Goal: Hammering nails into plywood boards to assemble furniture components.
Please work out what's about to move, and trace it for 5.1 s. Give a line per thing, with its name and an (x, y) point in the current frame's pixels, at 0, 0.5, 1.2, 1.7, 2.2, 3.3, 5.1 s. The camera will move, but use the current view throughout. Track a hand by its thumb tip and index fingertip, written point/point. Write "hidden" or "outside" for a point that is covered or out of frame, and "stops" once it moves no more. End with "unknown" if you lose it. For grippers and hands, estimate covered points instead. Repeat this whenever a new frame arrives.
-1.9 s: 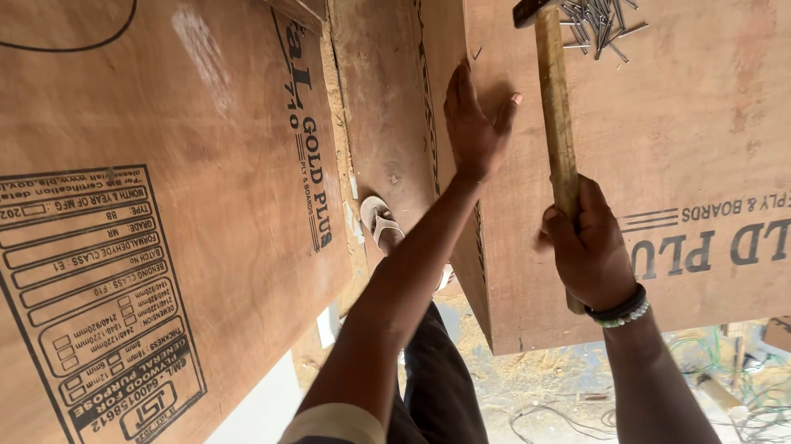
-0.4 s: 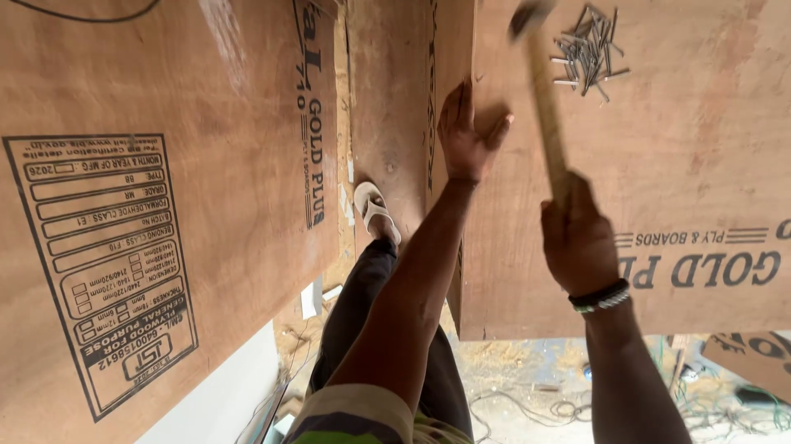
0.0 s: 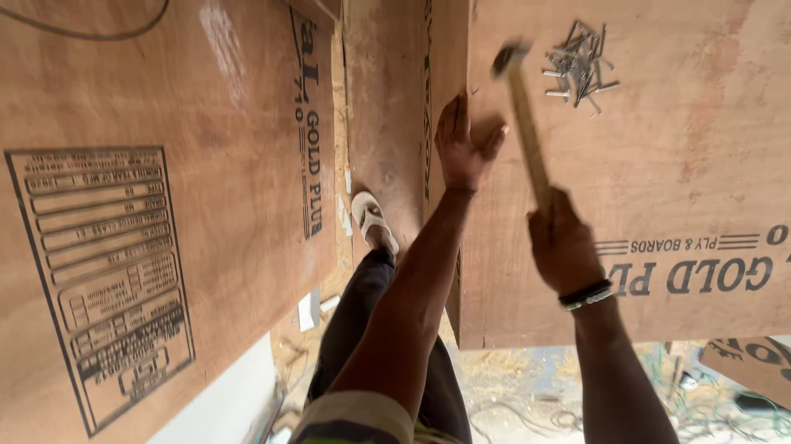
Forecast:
wooden-handled hammer: (528, 138) (548, 111) (510, 156) (540, 138) (548, 114) (522, 139) (525, 156)
left hand: (507, 124)/(463, 90) (507, 125)/(465, 91) (507, 131)/(466, 94) (510, 131)/(468, 93) (510, 127)/(464, 93) (510, 123)/(468, 107) (522, 127)/(465, 108)
right hand: (536, 207)/(545, 188) (539, 211)/(550, 189) (519, 218)/(530, 202) (534, 208)/(547, 191) (537, 208)/(548, 190) (544, 201)/(546, 198) (538, 201)/(542, 200)

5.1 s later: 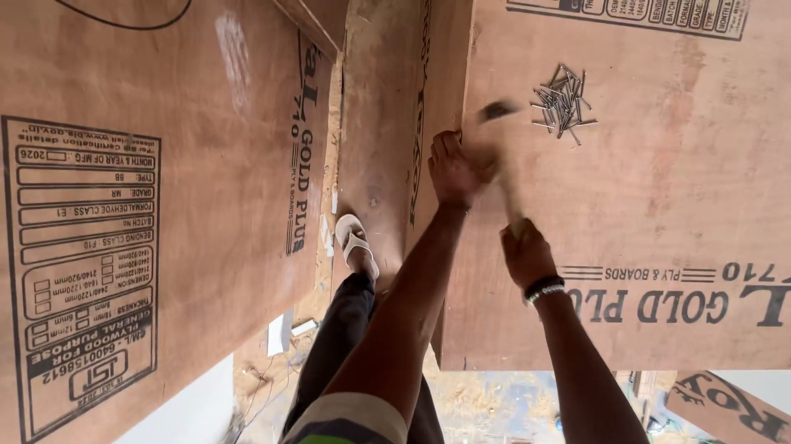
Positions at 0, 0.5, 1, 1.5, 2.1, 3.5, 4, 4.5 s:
wooden-handled hammer: (509, 179) (546, 147) (512, 170) (571, 185) (564, 164) (558, 189) stops
steel nail: hidden hidden hidden hidden hidden (465, 10) (448, 13) outside
left hand: (507, 152)/(457, 132) (504, 178)/(448, 131) (470, 236)/(430, 198) (457, 250)/(419, 222) (469, 248)/(444, 206) (457, 15)/(456, 14) (440, 11)/(447, 10) outside
right hand: (519, 221)/(523, 220) (524, 214)/(535, 219) (497, 229)/(506, 234) (534, 239)/(566, 227) (534, 213)/(564, 207) (529, 226)/(555, 218) (527, 228)/(551, 223) (531, 221)/(554, 222)

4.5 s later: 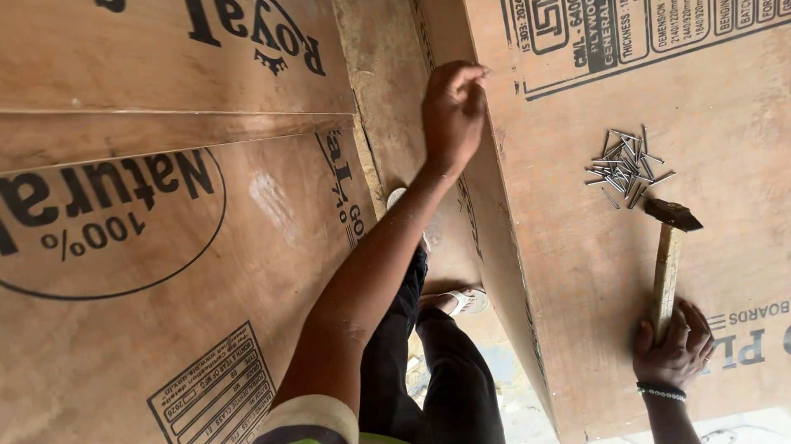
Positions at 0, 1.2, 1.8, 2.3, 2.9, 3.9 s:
wooden-handled hammer: (666, 274) (543, 162) (533, 141) (564, 136) (509, 146) (535, 181)
left hand: (483, 84)/(487, 77) (488, 72)/(485, 69) (485, 72)/(480, 72) (484, 78)/(481, 80) (486, 76)/(482, 77) outside
right hand: (644, 317)/(671, 312) (550, 250)/(562, 211) (526, 237)/(524, 212) (523, 247)/(525, 215) (523, 235)/(522, 212) (513, 255)/(523, 229)

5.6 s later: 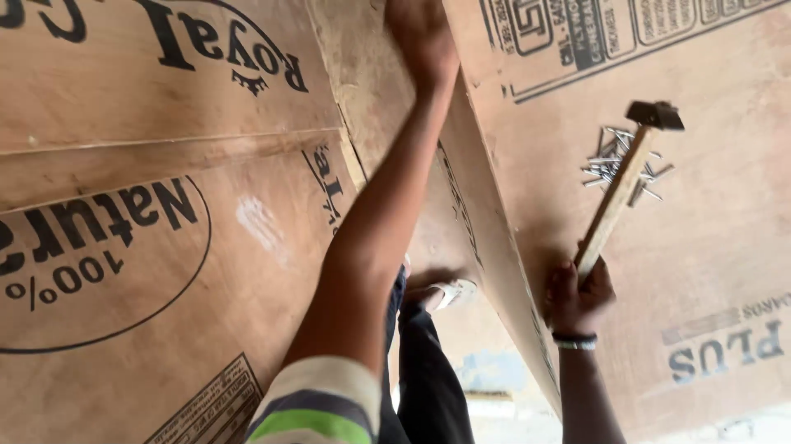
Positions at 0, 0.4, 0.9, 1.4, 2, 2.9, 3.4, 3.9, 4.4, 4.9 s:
wooden-handled hammer: (618, 195) (616, 192) outside (624, 188) (575, 192) (556, 155) (619, 108) (782, 98) (541, 169) (652, 136)
right hand: (567, 252)/(577, 239) (568, 254)/(575, 240) (758, 197)/(764, 200) (606, 267)/(628, 267) (564, 275)/(552, 259) (559, 243)/(552, 235) (661, 191)/(679, 175) (730, 212)/(741, 221) (557, 254)/(542, 248) (666, 191)/(634, 205)

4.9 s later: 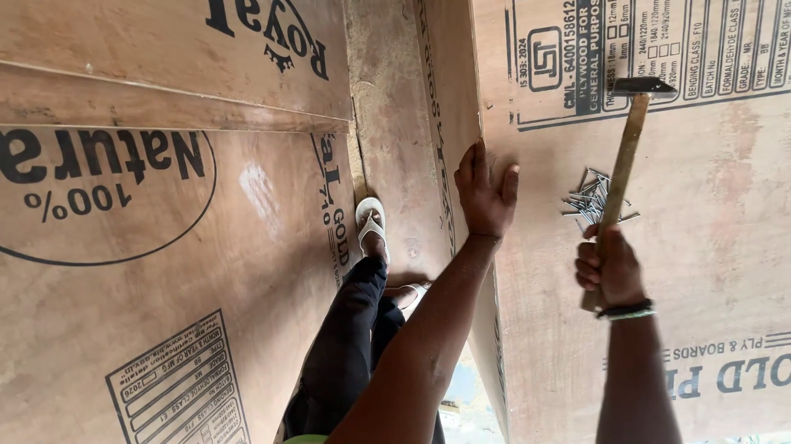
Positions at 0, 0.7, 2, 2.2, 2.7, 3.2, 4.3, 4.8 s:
wooden-handled hammer: (622, 173) (745, 225) (548, 174) (480, 189) (604, 134) (554, 170) (573, 178) (526, 166)
left hand: (516, 167)/(478, 142) (515, 166)/(478, 142) (514, 166)/(476, 141) (501, 168)/(474, 144) (519, 164)/(478, 139) (517, 158)/(476, 131) (508, 126)/(477, 108) (507, 127)/(477, 107)
right hand: (625, 223)/(596, 232) (721, 252)/(678, 263) (533, 262)/(534, 255) (508, 261)/(516, 238) (563, 235)/(585, 216) (549, 255)/(539, 240) (535, 252)/(536, 248) (524, 237)/(529, 239)

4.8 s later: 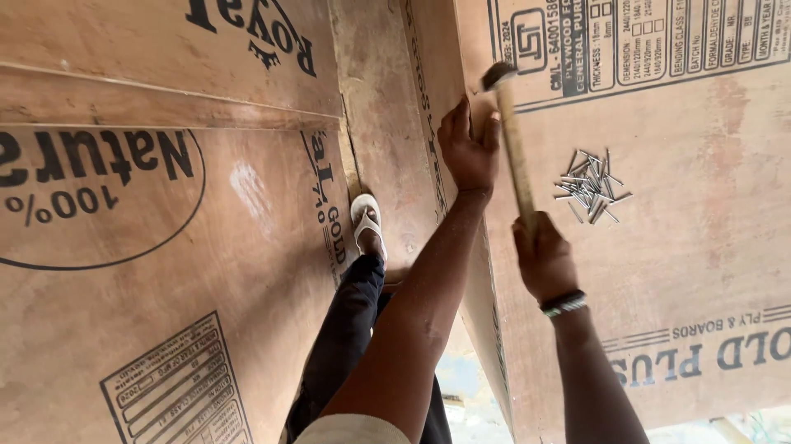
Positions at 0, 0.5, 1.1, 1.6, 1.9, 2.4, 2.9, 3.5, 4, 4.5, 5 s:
wooden-handled hammer: (515, 154) (541, 142) (601, 173) (572, 102) (747, 53) (708, 197) (535, 145) (568, 115) (532, 153) (561, 356) (529, 426)
left hand: (494, 115)/(463, 97) (496, 115)/(466, 103) (485, 169)/(466, 146) (165, 247)/(162, 226) (182, 310)/(185, 297) (285, 121)/(278, 104) (417, 82)/(404, 79) (410, 79)/(403, 79) (416, 94)/(404, 92) (519, 159)/(496, 168) (623, 166)/(622, 150)
right hand: (517, 227)/(522, 229) (531, 227)/(531, 223) (527, 254)/(535, 236) (516, 215)/(531, 207) (571, 240)/(574, 232) (578, 231)/(572, 232) (528, 210)/(541, 216) (535, 199)/(540, 217) (528, 220)/(531, 233) (527, 397)/(518, 416) outside

